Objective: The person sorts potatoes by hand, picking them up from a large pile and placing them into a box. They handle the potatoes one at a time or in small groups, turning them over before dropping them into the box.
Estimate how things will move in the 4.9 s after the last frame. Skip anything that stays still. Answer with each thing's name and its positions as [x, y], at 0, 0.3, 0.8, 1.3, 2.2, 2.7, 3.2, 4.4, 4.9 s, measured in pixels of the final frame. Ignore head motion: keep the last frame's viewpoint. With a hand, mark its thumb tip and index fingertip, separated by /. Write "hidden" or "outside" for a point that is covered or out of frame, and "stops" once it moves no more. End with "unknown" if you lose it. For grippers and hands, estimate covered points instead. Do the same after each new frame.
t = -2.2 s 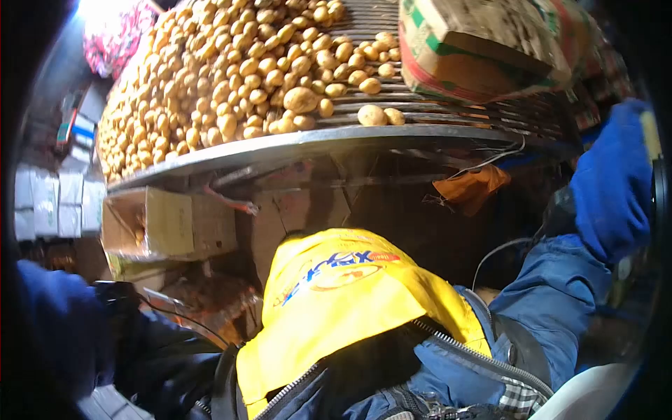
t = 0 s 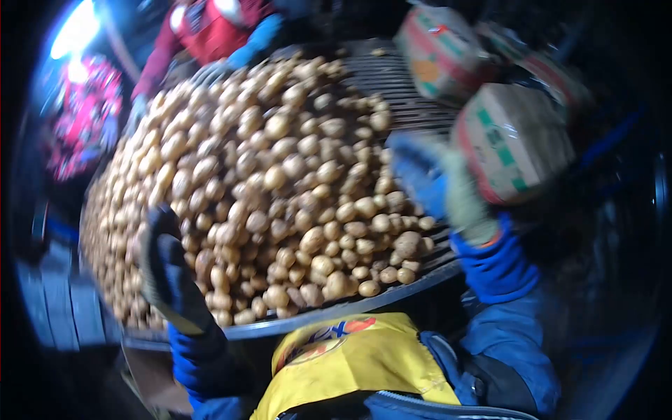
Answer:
brownish potato: hidden hidden hidden [274, 218] outside hidden hidden hidden hidden
right hand: [430, 154]/[402, 139] [395, 258]/[398, 237] [400, 174]/[398, 167] [277, 205]/[276, 178] [171, 346]/[153, 342] [224, 254]/[197, 237] [277, 181]/[251, 168] [251, 132]/[244, 107] [338, 117]/[343, 101]

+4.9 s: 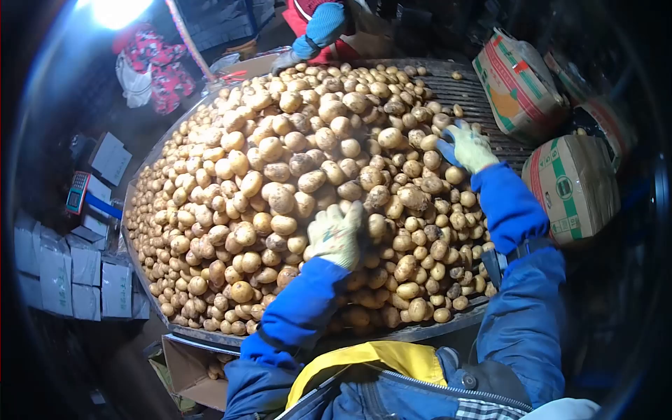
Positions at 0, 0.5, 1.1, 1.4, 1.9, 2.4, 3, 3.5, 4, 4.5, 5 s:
small brownish potato: hidden hidden [308, 119] [262, 265] outside outside outside hidden hidden hidden hidden
left hand: [355, 233]/[356, 207] [350, 255]/[349, 231] [290, 238]/[286, 220] [238, 256]/[256, 240] outside outside outside [252, 324]/[223, 308] [391, 281]/[405, 250] [389, 252]/[417, 224] [387, 293]/[417, 265]
right hand: [437, 147]/[442, 131] [373, 141]/[367, 125] [310, 135]/[304, 107] [274, 237]/[257, 201] [295, 228]/[277, 208] unknown

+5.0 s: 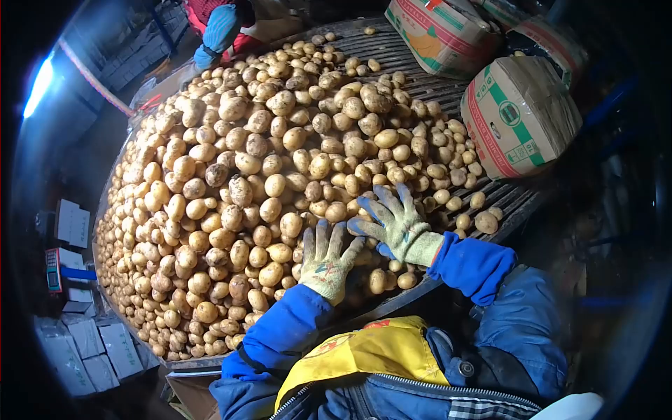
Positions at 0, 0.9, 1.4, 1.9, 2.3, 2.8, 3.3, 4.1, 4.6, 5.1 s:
round yellow potato: hidden hidden hidden [288, 164] [252, 232] [292, 247] [291, 248] [274, 252] stops
large speckled potato: hidden hidden hidden hidden hidden hidden [280, 217] [258, 225] [257, 225] [246, 231]
left hand: [338, 275]/[359, 238] [337, 260]/[363, 226] [334, 265]/[358, 232] [265, 189]/[276, 176] [224, 206]/[250, 201] [274, 214]/[277, 192] [248, 212]/[288, 195] [225, 220]/[275, 201] [225, 223]/[272, 200] [219, 234]/[257, 204]
right hand: [379, 238]/[354, 220] [361, 149]/[346, 130] [387, 120]/[381, 112] [290, 144]/[277, 116] [221, 130]/[221, 118] [302, 124]/[301, 109] [320, 113]/[324, 103] [330, 108]/[322, 90] [332, 156]/[314, 128] [317, 176]/[297, 141]

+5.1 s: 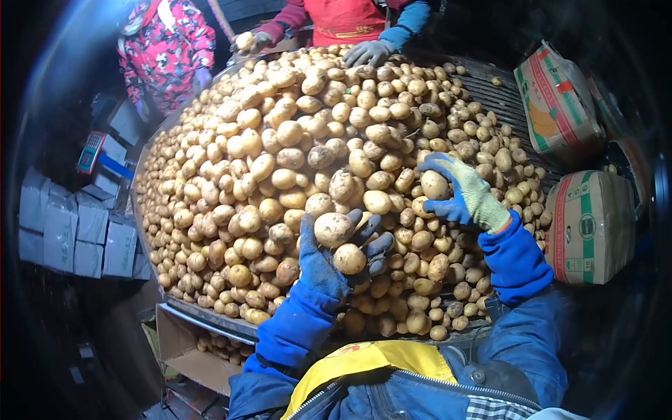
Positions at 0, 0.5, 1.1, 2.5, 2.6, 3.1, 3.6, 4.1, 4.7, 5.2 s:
round yellow potato: [349, 259] [335, 274] [353, 284] [311, 293] [274, 311] [216, 386] hidden hidden hidden hidden
large speckled potato: [333, 229] [313, 249] [335, 256] [325, 261] [274, 280] [199, 369] hidden hidden hidden hidden
smooth yellow potato: [435, 185] [352, 257] [372, 269] [339, 283] [294, 298] [212, 371] hidden hidden hidden hidden
pale oval potato: hidden hidden hidden [400, 233] [379, 273] [279, 344] [227, 363] [225, 363] [218, 419] outside
left hand: [302, 217]/[357, 209] [275, 240]/[335, 228] [302, 247]/[353, 240] [268, 267]/[310, 241] [246, 295]/[259, 267] [195, 384]/[191, 366] [207, 358]/[214, 344] [229, 370]/[218, 342] [202, 417]/[213, 412] outside
right hand: [423, 210]/[420, 169] [340, 278]/[331, 235] [352, 296]/[342, 252] [414, 212]/[384, 210] [382, 248]/[361, 245] [266, 331]/[255, 325] [215, 360]/[206, 340] [299, 352]/[282, 336] [310, 339]/[290, 323] [311, 338]/[289, 324]

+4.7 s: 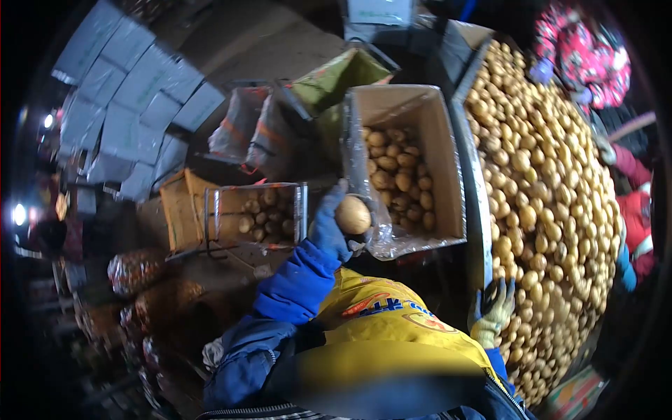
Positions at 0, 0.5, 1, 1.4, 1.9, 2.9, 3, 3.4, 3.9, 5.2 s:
pale oval potato: [353, 215] [261, 232] [252, 123] hidden hidden hidden hidden hidden hidden hidden
oblong yellow potato: hidden hidden hidden hidden hidden [566, 309] [567, 313] [564, 312] [562, 284] [565, 263]
left hand: [337, 184]/[367, 206] [240, 219]/[254, 214] [255, 126]/[253, 119] [512, 218]/[515, 202] [540, 306]/[556, 299] [562, 296]/[565, 290] [562, 294]/[562, 290] [566, 291]/[560, 291] [577, 267]/[574, 282] [582, 252]/[576, 257]
right hand: [480, 294]/[505, 278] [481, 293]/[504, 277] [477, 298]/[503, 282] [518, 331]/[534, 322] [550, 339]/[562, 330] [559, 319]/[570, 307] [560, 322]/[571, 311] [557, 319]/[570, 310] [578, 288]/[589, 282] [592, 276]/[597, 271]

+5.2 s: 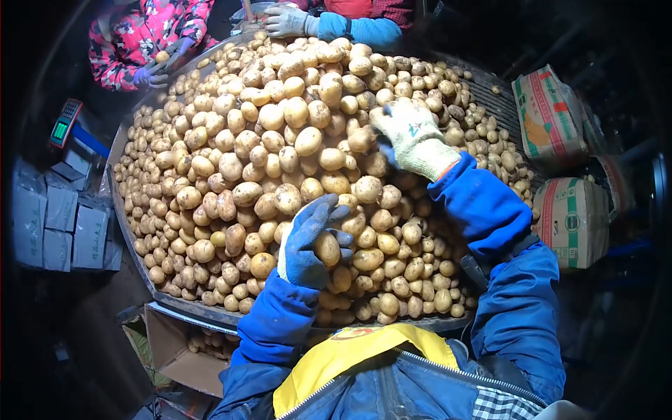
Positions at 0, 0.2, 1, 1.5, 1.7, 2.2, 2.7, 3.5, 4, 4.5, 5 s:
oblong yellow potato: [327, 249] [329, 254] [309, 260] [289, 251] [282, 255] [244, 281] [246, 271] [222, 373] hidden hidden hidden
round yellow potato: hidden [442, 114] [306, 225] [273, 218] [266, 222] [227, 251] [231, 239] [199, 357] hidden hidden hidden
speckled oval potato: hidden hidden [374, 151] [307, 220] [301, 224] [258, 251] [261, 241] [211, 344] hidden hidden hidden
large oval yellow potato: hidden hidden hidden hidden hidden hidden hidden hidden hidden [332, 121] [280, 220]
left hand: [319, 211]/[332, 201] [321, 217]/[333, 202] [277, 212]/[325, 199] [243, 211]/[289, 183] [234, 217]/[281, 188] [198, 246]/[240, 217] [203, 233]/[248, 206] [182, 360]/[193, 352] [167, 337]/[168, 318] [290, 230]/[309, 222] [254, 195]/[281, 188]
right hand: [385, 140]/[382, 125] [440, 138]/[438, 129] [382, 167]/[363, 146] [299, 131]/[277, 111] [334, 142]/[318, 123] [402, 119]/[405, 107] [273, 123]/[255, 117] [229, 366]/[193, 340] [287, 290]/[252, 277] [324, 135]/[328, 110] [296, 110]/[277, 91]

